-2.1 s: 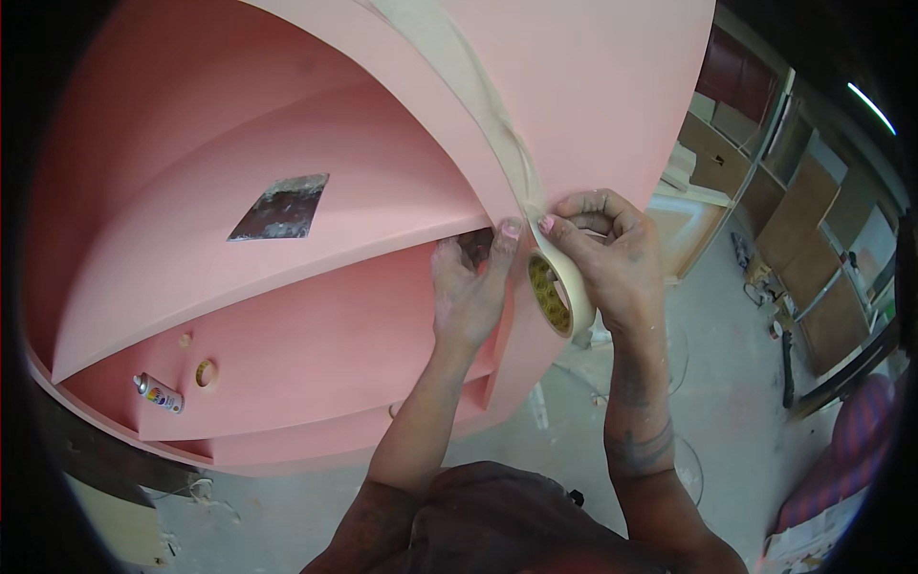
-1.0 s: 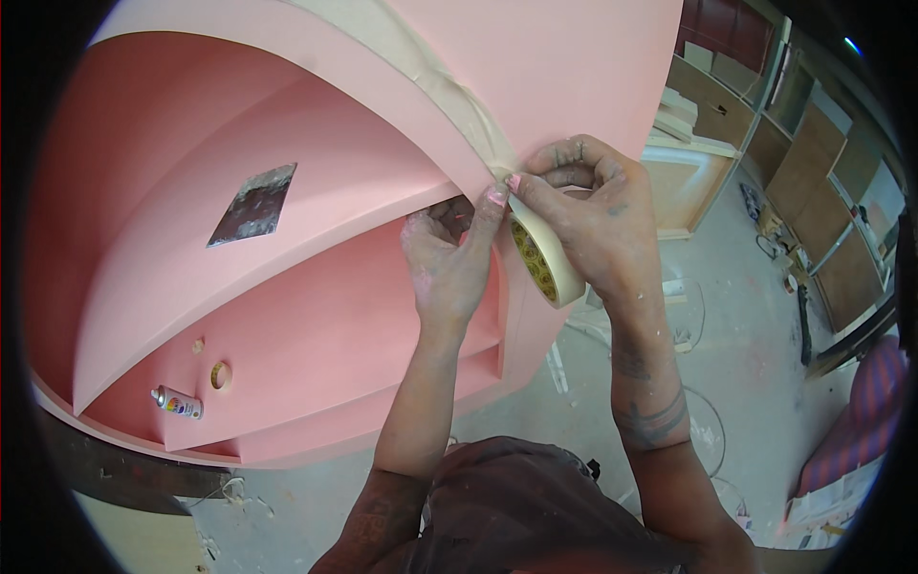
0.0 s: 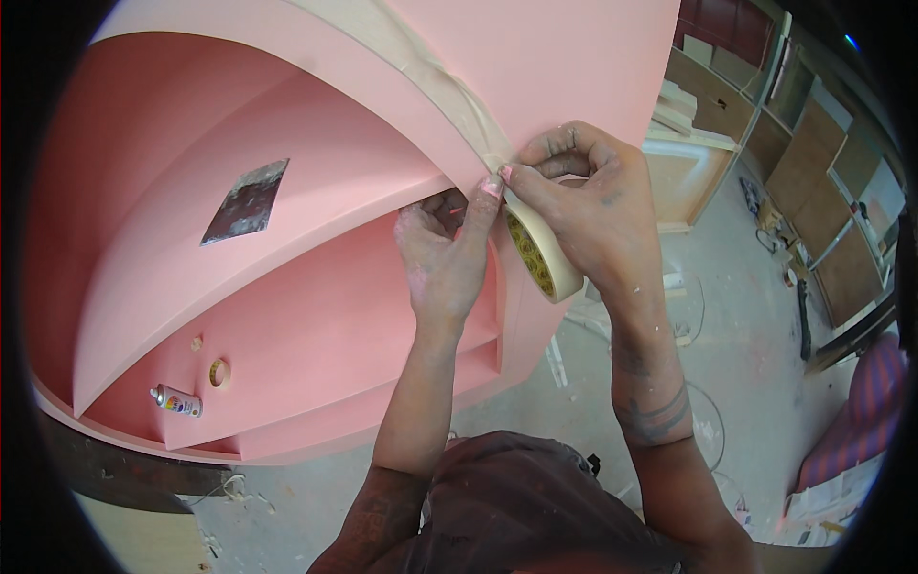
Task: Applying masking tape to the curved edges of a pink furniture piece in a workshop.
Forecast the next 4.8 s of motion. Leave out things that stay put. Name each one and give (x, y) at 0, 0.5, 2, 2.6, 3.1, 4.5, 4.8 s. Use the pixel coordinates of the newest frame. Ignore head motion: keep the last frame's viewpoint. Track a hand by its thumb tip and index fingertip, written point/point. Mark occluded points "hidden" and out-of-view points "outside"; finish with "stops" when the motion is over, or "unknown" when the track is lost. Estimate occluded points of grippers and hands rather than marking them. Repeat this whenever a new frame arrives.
cream masking tape roll: (541, 254) (527, 265) (576, 293) (554, 307) (551, 312) (543, 308) (540, 303)
left hand: (494, 182)/(476, 165) (485, 170)/(463, 167) (479, 161)/(458, 183) (502, 188)/(455, 171) (500, 186)/(454, 169) (510, 204)/(462, 174) (508, 206)/(460, 175)
right hand: (519, 170)/(526, 165) (501, 217)/(533, 174) (575, 266)/(569, 308) (552, 271)/(545, 312) (549, 279)/(548, 324) (535, 276)/(543, 326) (530, 271)/(542, 322)

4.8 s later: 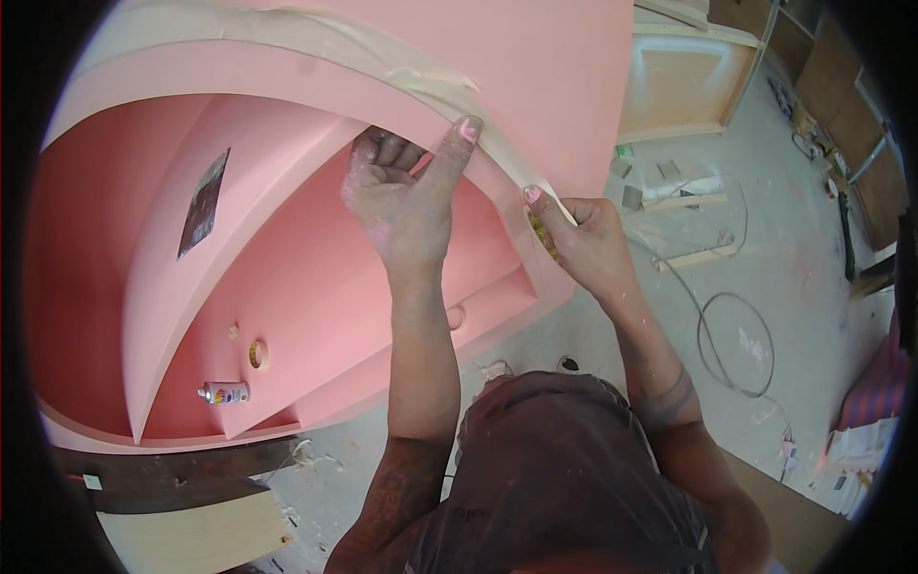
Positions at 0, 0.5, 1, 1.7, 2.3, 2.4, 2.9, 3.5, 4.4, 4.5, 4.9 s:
cream masking tape roll: (549, 230) (558, 250) (545, 225) (547, 228) (548, 228) (550, 228) (551, 235) (547, 231) (572, 253) (571, 254) (587, 276)
left hand: (473, 126)/(413, 103) (453, 121)/(409, 107) (456, 121)/(405, 106) (444, 83)/(393, 80) (413, 85)/(389, 81) (452, 110)/(405, 98) (513, 164)/(456, 156) (511, 163)/(453, 161) (499, 164)/(450, 139) (516, 177)/(463, 147) (524, 189)/(470, 163)
right hand: (531, 194)/(556, 250) (542, 216)/(562, 272) (528, 189)/(563, 247) (529, 187)/(559, 244) (528, 188)/(557, 242) (528, 189)/(557, 242) (532, 195)/(557, 248) (528, 192)/(553, 250) (551, 249)/(563, 272) (551, 241)/(560, 270) (563, 262)/(569, 287)

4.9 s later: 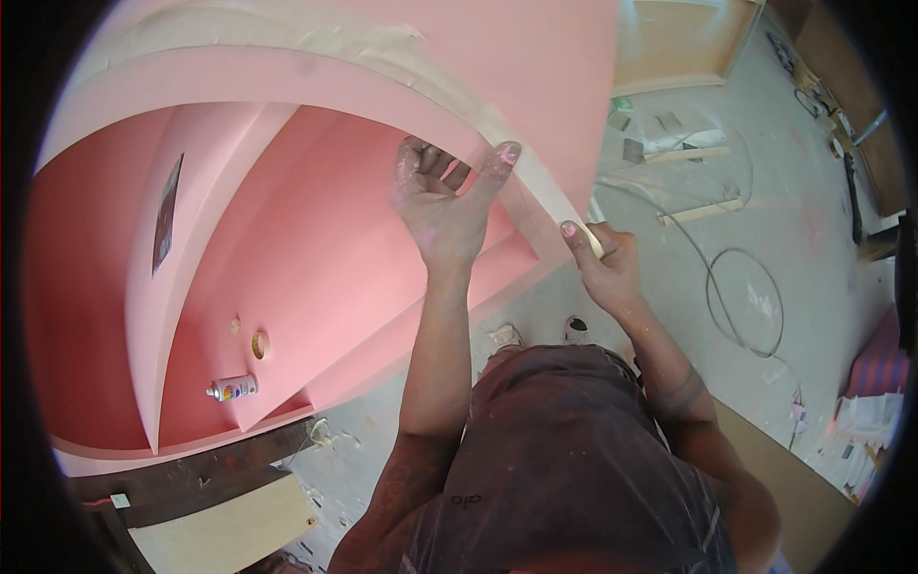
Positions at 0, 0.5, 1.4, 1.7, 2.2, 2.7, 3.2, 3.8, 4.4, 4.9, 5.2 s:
left hand: (511, 150)/(448, 127) (512, 155)/(450, 121) (496, 137)/(451, 117) (473, 119)/(441, 111) (473, 123)/(436, 112) (468, 119)/(435, 111) (408, 77)/(343, 82) (513, 140)/(439, 121) stops

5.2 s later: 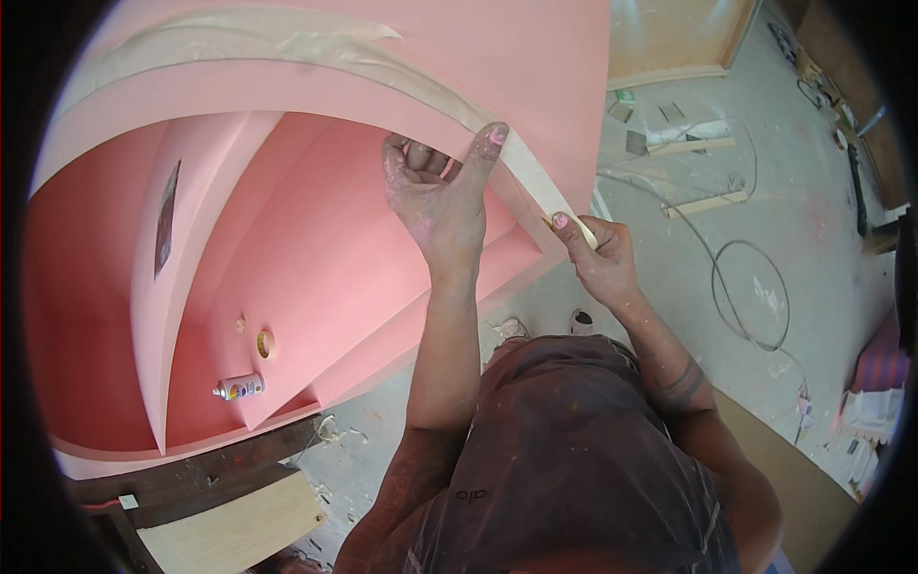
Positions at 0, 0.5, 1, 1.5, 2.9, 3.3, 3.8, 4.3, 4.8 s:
left hand: (503, 133)/(430, 115) (456, 122)/(356, 107) (511, 152)/(425, 129) (505, 154)/(424, 131) (483, 118)/(390, 91) (529, 170)/(456, 141) (530, 168)/(485, 149) (534, 175)/(487, 149) (529, 168)/(482, 138)

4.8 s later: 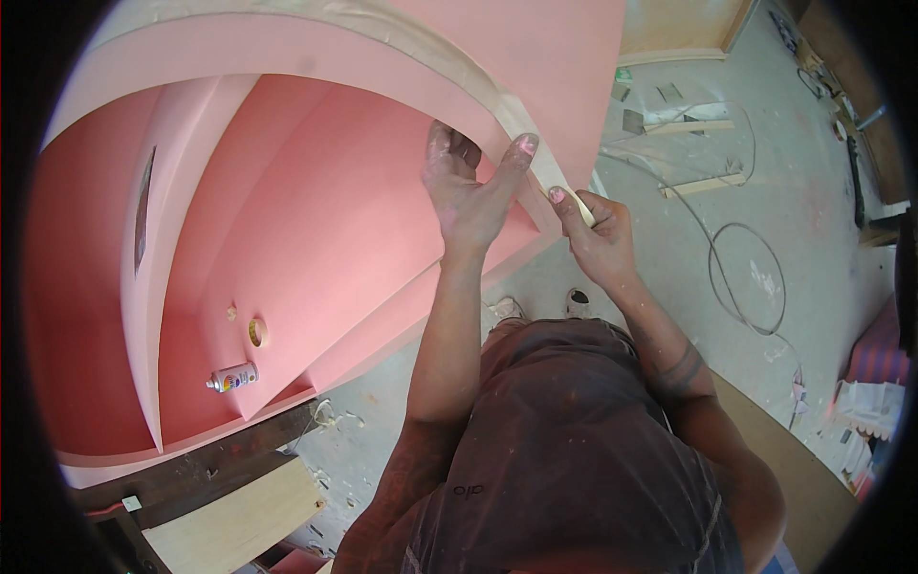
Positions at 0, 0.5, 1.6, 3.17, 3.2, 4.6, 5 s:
left hand: (531, 141)/(480, 109) (526, 134)/(479, 102) (519, 130)/(473, 103) (512, 127)/(459, 107) (512, 127)/(459, 108) (509, 132)/(456, 98) (511, 131)/(455, 97)

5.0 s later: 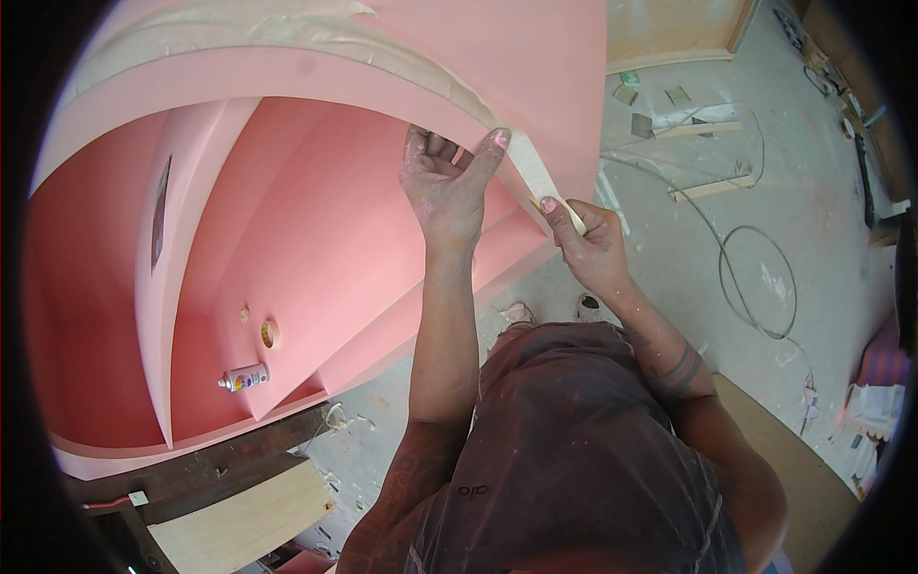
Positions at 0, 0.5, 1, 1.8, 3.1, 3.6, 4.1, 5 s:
cream masking tape roll: (568, 218) (567, 215) (568, 217) (569, 219) (752, 133) (651, 11) outside (568, 260)
left hand: (506, 138)/(453, 106) (499, 132)/(449, 99) (502, 136)/(451, 100) (498, 133)/(455, 106) (517, 133)/(487, 110) (527, 103)/(495, 92) (528, 100)/(493, 102) (432, 255)/(507, 223)
right hand: (545, 204)/(548, 238) (546, 200)/(554, 239) (547, 200)/(554, 239) (546, 206)/(549, 239) (734, 120)/(722, 133) (491, 67)/outside (475, 58)/outside (559, 310)/(568, 290)

